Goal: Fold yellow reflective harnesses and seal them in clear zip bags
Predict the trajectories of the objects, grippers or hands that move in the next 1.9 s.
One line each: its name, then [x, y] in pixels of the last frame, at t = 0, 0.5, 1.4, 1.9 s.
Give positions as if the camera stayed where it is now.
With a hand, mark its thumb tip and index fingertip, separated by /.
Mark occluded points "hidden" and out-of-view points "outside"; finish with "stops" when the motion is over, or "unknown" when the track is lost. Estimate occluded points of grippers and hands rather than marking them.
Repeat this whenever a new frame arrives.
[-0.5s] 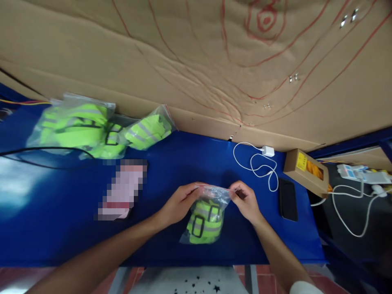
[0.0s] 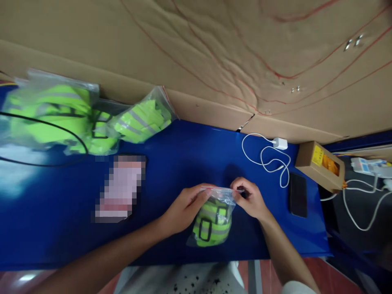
clear zip bag with folded yellow harness: [213, 219] [216, 228] [216, 227] [216, 232]
left hand: [211, 191]/[220, 192] [215, 199]/[223, 194] [211, 196]/[212, 198] [216, 204]/[216, 203]
right hand: [231, 193]/[233, 195] [229, 204]/[230, 204] [230, 201]/[229, 200] [224, 207]/[223, 206]

